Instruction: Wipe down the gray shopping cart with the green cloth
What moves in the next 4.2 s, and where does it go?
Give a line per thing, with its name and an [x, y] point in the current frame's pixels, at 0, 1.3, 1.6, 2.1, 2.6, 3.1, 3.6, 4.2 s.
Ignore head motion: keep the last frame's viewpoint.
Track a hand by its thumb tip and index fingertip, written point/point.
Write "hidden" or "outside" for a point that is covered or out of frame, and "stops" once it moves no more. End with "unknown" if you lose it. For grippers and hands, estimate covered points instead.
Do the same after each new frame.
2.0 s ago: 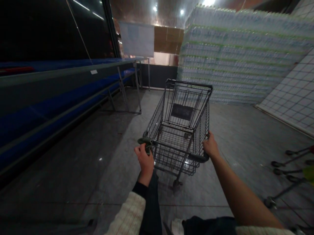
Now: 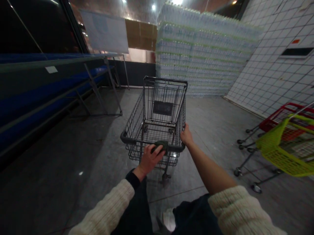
green cloth: [161, 146] [149, 149] [178, 152] [154, 154] [167, 154] [173, 150] [162, 147] [165, 149]
left hand: [160, 154]/[167, 152] [149, 157]/[154, 157] [173, 164]/[179, 164] [154, 162]/[159, 160] [163, 161]/[167, 159] [172, 157]/[174, 155] [161, 153]/[163, 151] [160, 154]/[162, 153]
right hand: [182, 132]/[185, 123] [182, 132]/[186, 123] [183, 133]/[186, 123] [176, 134]/[174, 131] [167, 144]/[175, 146] [163, 137]/[169, 140] [164, 138]/[171, 141] [165, 138]/[172, 141]

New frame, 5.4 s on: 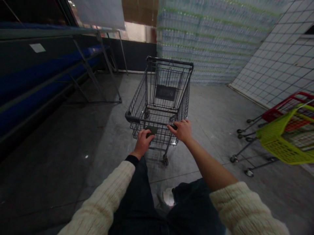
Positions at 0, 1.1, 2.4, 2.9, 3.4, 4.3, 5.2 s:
green cloth: [151, 131] [137, 134] [179, 142] [157, 142] [145, 134] [148, 139] [159, 145]
left hand: [150, 136]/[154, 136] [139, 142]/[140, 136] [175, 147]/[180, 144] [156, 147]/[160, 147] [150, 140]/[149, 135] [154, 145]/[152, 141] [158, 149]/[157, 147]
right hand: [168, 125]/[174, 129] [168, 125]/[175, 129] [174, 123]/[175, 129] stops

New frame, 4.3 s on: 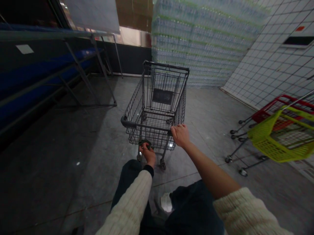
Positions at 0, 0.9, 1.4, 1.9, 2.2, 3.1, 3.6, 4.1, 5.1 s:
green cloth: [145, 144] [156, 150] [163, 148] [171, 146] [154, 145] [159, 138] [158, 143] [146, 140] [157, 135]
gray shopping cart: [158, 113] [158, 113] [158, 113] [158, 113] [159, 112] [159, 114] [160, 114] [160, 114] [164, 124]
left hand: [151, 150]/[149, 145] [155, 154]/[154, 151] unknown
right hand: [171, 128]/[172, 134] [171, 128]/[172, 134] [171, 128]/[171, 134] [171, 128]/[172, 134] [171, 128]/[172, 134] [172, 128]/[172, 134] [172, 128]/[172, 134] [171, 128]/[172, 134] [183, 142]/[185, 148]

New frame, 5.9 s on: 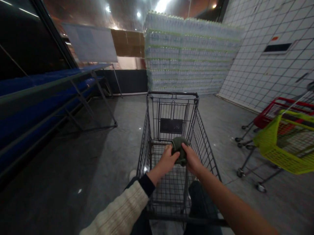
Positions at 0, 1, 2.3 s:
green cloth: [180, 149] [194, 140] [195, 158]
gray shopping cart: [173, 158] [170, 143] [169, 148]
left hand: [178, 152]/[178, 145] [147, 119]/[145, 116] [151, 167]/[156, 169]
right hand: [182, 144]/[178, 143] [192, 143]/[191, 144] [187, 163]/[191, 165]

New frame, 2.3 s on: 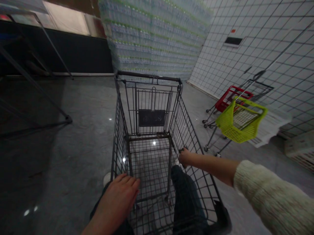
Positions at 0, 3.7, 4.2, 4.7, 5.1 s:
green cloth: [182, 154] [129, 135] [129, 145] [128, 164] [122, 164]
gray shopping cart: [155, 151] hidden hidden [158, 146] [160, 150]
right hand: [174, 161]/[178, 162] [132, 139]/[131, 131] [132, 149]/[128, 143] [130, 171]/[125, 159] [127, 181]/[120, 167]

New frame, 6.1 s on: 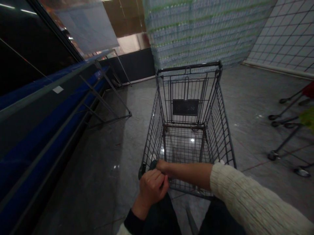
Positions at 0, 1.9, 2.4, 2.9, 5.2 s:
green cloth: [154, 165] hidden [172, 131] [175, 136] [175, 146]

